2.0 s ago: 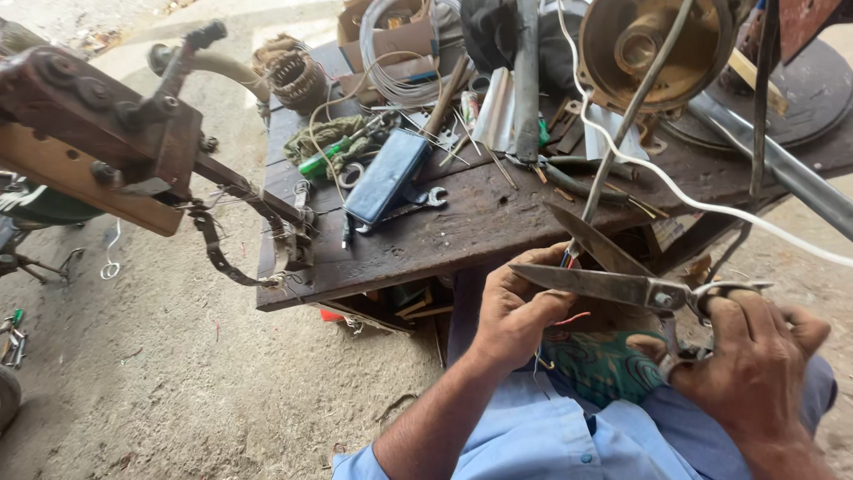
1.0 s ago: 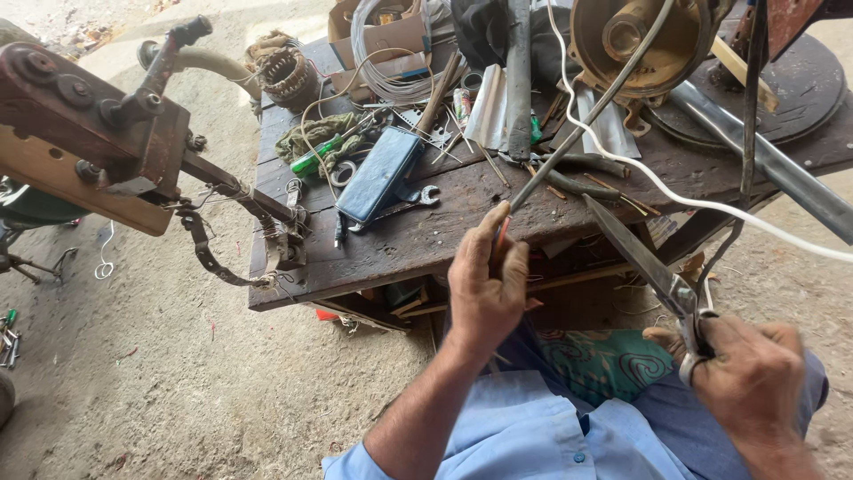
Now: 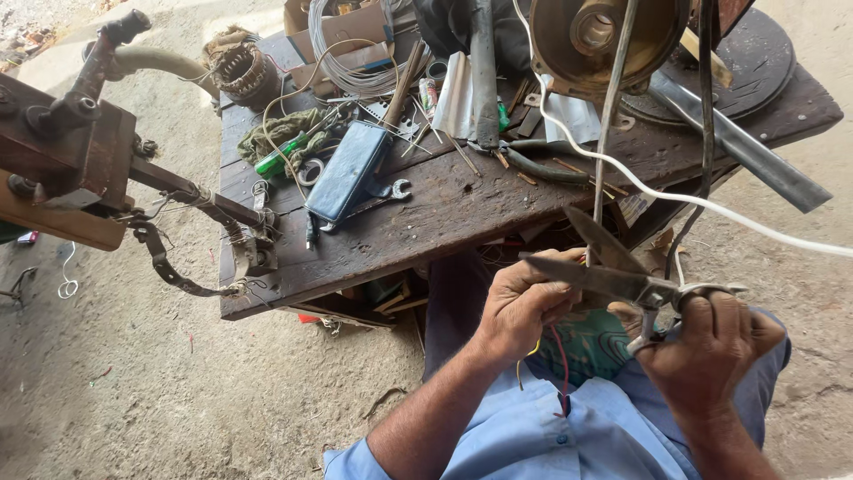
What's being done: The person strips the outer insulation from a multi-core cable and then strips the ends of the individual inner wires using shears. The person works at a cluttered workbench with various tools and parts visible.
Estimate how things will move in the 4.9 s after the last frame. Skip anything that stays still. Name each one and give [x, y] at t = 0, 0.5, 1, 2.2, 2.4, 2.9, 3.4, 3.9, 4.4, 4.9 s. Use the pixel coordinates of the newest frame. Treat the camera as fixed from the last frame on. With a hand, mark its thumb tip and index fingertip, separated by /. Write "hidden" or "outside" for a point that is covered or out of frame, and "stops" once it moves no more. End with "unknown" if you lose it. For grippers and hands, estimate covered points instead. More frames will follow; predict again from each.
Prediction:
large metal shears: [653, 292] [674, 291] [669, 280] [659, 269] [660, 270] [592, 333] [527, 342] [517, 340] [528, 341] [558, 346]
grey multi-core cable: [600, 167] [600, 168] [557, 161] [563, 157] [543, 161] [529, 193] [528, 200] [517, 201] [524, 181] [524, 181]
bunch of coloured wire offcuts: hidden hidden hidden hidden hidden hidden hidden hidden [374, 303] [428, 279]
left hand: [563, 282]/[586, 257] [576, 294]/[601, 265] [515, 243]/[551, 230] [532, 288]/[545, 249] [514, 276]/[533, 246] [465, 337]/[483, 333] [472, 344]/[485, 334] [463, 346]/[470, 339] [381, 305]/[392, 302] [402, 250]/[421, 246]
right hand: [629, 310]/[682, 315] [668, 301]/[705, 319] [666, 298]/[686, 313] [666, 283]/[703, 296] [659, 285]/[686, 300] [597, 393]/[607, 365] [548, 414]/[556, 371] [523, 403]/[544, 369] [529, 400]/[552, 387] [560, 400]/[585, 387]

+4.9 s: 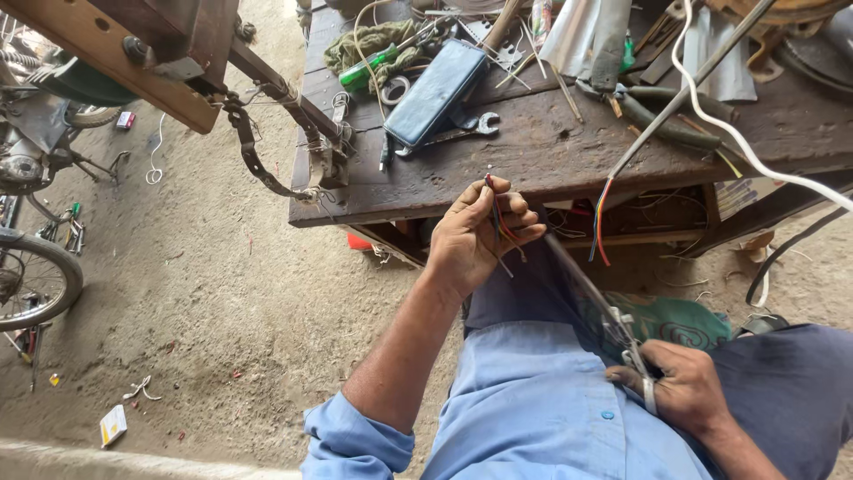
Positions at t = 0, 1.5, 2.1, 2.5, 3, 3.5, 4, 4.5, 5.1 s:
large metal shears: [618, 324] [786, 335] [814, 362] [842, 363] [826, 352] [845, 301] outside [794, 319] [809, 335]
grey multi-core cable: [653, 127] [717, 60] [714, 54] [763, 66] [797, 51] [838, 43] [812, 38] [793, 55] [752, 62]
left hand: [479, 189]/[500, 188] [603, 319]/[596, 306] [605, 247]/[591, 242] [765, 252]/[793, 225] [796, 257]/[807, 243] [747, 259]/[767, 258] [767, 300]/[789, 242] [771, 279]/[752, 250] [703, 247]/[695, 178]
right hand: [607, 377]/[637, 371] [745, 388]/[777, 372] [763, 410]/[803, 382] [777, 404]/[832, 392] [757, 398]/[820, 397] [783, 319]/outside [780, 338]/outside [736, 356]/[796, 356] [753, 370]/[807, 390]

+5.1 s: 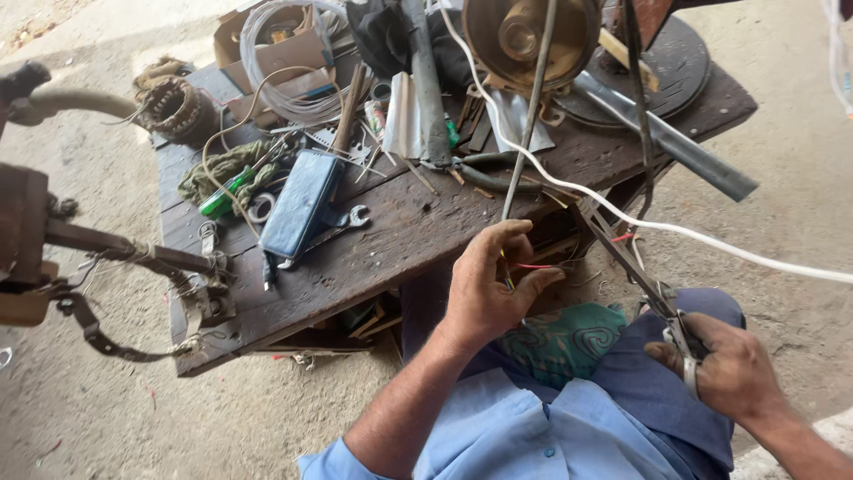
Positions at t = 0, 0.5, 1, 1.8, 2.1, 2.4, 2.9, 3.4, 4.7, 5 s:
large metal shears: [666, 308] [650, 338] [641, 342] [639, 338] [633, 334] [627, 336] [606, 318] [598, 322] [606, 279] [591, 298]
grey multi-core cable: [528, 133] [507, 153] [510, 150] [509, 162] [508, 158] [509, 160] [523, 148] [521, 151] [529, 126] [534, 130]
left hand: [557, 275]/[528, 224] [460, 281]/[425, 269] [496, 285]/[493, 276] [490, 275]/[521, 261] [481, 284]/[476, 284] [482, 283]/[479, 279] [537, 261]/[537, 249] [543, 274]/[541, 253] [562, 276]/[535, 254] [561, 282]/[535, 265]
right hand: [643, 353]/[685, 353] [642, 385]/[677, 375] [627, 384]/[659, 371] [630, 390]/[660, 379] [624, 388]/[633, 372] [619, 388]/[631, 375] [590, 369]/[619, 355] [585, 375]/[616, 366] [590, 320]/[616, 308] [569, 338]/[601, 327]

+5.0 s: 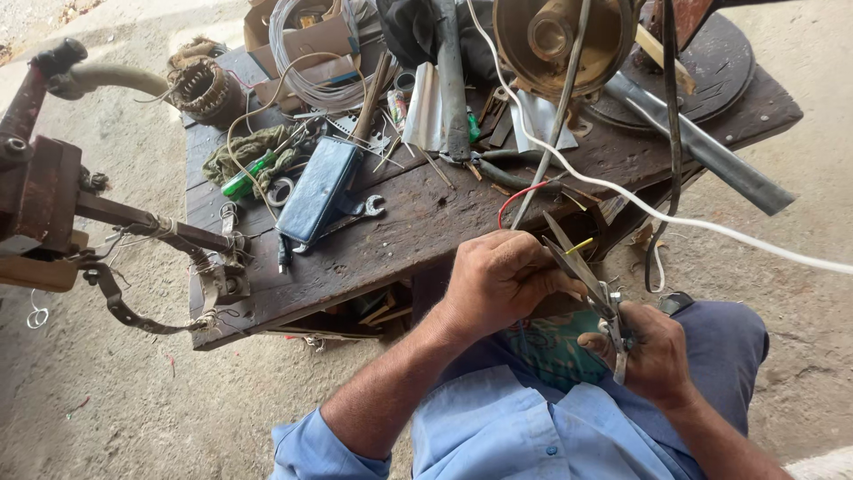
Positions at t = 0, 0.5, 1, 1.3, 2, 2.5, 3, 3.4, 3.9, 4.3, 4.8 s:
large metal shears: [605, 304] [606, 303] [602, 317] [594, 312] [594, 317] [587, 320] [580, 316] [590, 304] [605, 322] [617, 314] [594, 310]
grey multi-core cable: [557, 128] [544, 125] [542, 131] [540, 131] [536, 134] [536, 134] [533, 136] [533, 137] [532, 144] [558, 136] [548, 135]
left hand: [574, 286]/[549, 268] [562, 278]/[507, 259] [562, 295]/[532, 255] [564, 283]/[509, 266] [559, 293]/[523, 245] [553, 282]/[512, 264] [553, 279]/[511, 264] [560, 298]/[530, 236] [483, 297]/[498, 279] [535, 277]/[535, 276] [531, 247]/[533, 230]
right hand: [579, 343]/[614, 334] [572, 335]/[607, 331] [584, 358]/[613, 345] [574, 360]/[605, 354] [580, 365]/[610, 357] [569, 364]/[598, 363] [559, 361]/[584, 360] [564, 344]/[580, 354] [582, 355]/[603, 334] [589, 354]/[611, 333] [570, 355]/[603, 341]

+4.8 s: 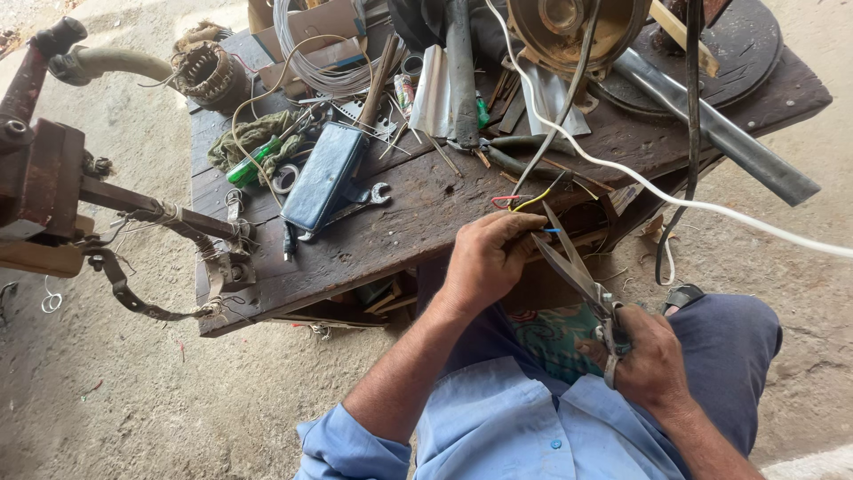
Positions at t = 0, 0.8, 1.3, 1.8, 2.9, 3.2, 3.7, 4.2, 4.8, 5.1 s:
large metal shears: [602, 301] [607, 309] [644, 224] [597, 283] [667, 279] [581, 315] [537, 333] [557, 350] [598, 324] [609, 342]
grey multi-core cable: [560, 120] [562, 117] [567, 97] [556, 108] [561, 92] [561, 92] [561, 92] [561, 92] [563, 89] [562, 110]
left hand: [540, 236]/[543, 218] [561, 262]/[562, 245] [545, 260]/[555, 259] [568, 255]/[550, 230] [431, 227]/[448, 240] [538, 316]/[535, 275] [516, 310]/[520, 313] [546, 363]/[560, 334] [507, 232]/[514, 202] [551, 268]/[556, 244]
right hand: [577, 346]/[611, 333] [577, 346]/[613, 335] [619, 224]/[663, 215] [578, 324]/[611, 319] [640, 320]/[673, 297] [574, 359]/[589, 315] [548, 380]/[551, 317] [543, 362]/[525, 326] [583, 311]/[577, 317] [599, 313]/[593, 316]

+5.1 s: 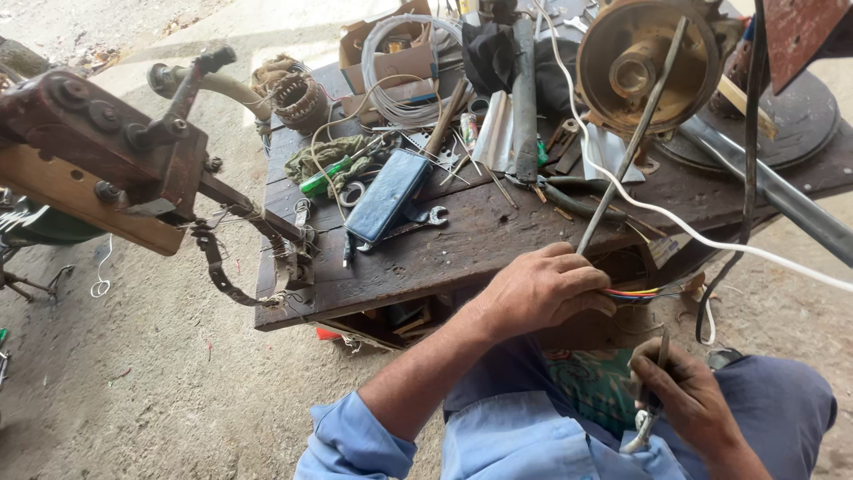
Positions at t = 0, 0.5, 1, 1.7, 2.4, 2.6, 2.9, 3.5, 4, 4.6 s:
large metal shears: [650, 393] [673, 415] [689, 370] [749, 385] [758, 344] [766, 379] [761, 354] [764, 363] [770, 422] [770, 433]
grey multi-core cable: [626, 160] [643, 173] [641, 182] [628, 181] [636, 194] [624, 189] [625, 184] [635, 170] [625, 179] [639, 192]
left hand: [600, 308]/[607, 285] [635, 337]/[643, 310] [640, 347]/[662, 324] [630, 316]/[631, 314] [670, 348]/[651, 344] [641, 313]/[620, 321] [633, 317]/[612, 322] [622, 324]/[625, 318] [614, 339]/[619, 331] [631, 339]/[636, 328]
right hand: [641, 362]/[635, 365] [652, 367]/[655, 376] [668, 352]/[667, 349] [747, 389]/[767, 378] [710, 318]/[724, 333] [691, 378]/[747, 370] [706, 372]/[775, 350] [682, 388]/[777, 348] [697, 433]/[758, 402] [753, 448]/[775, 420]

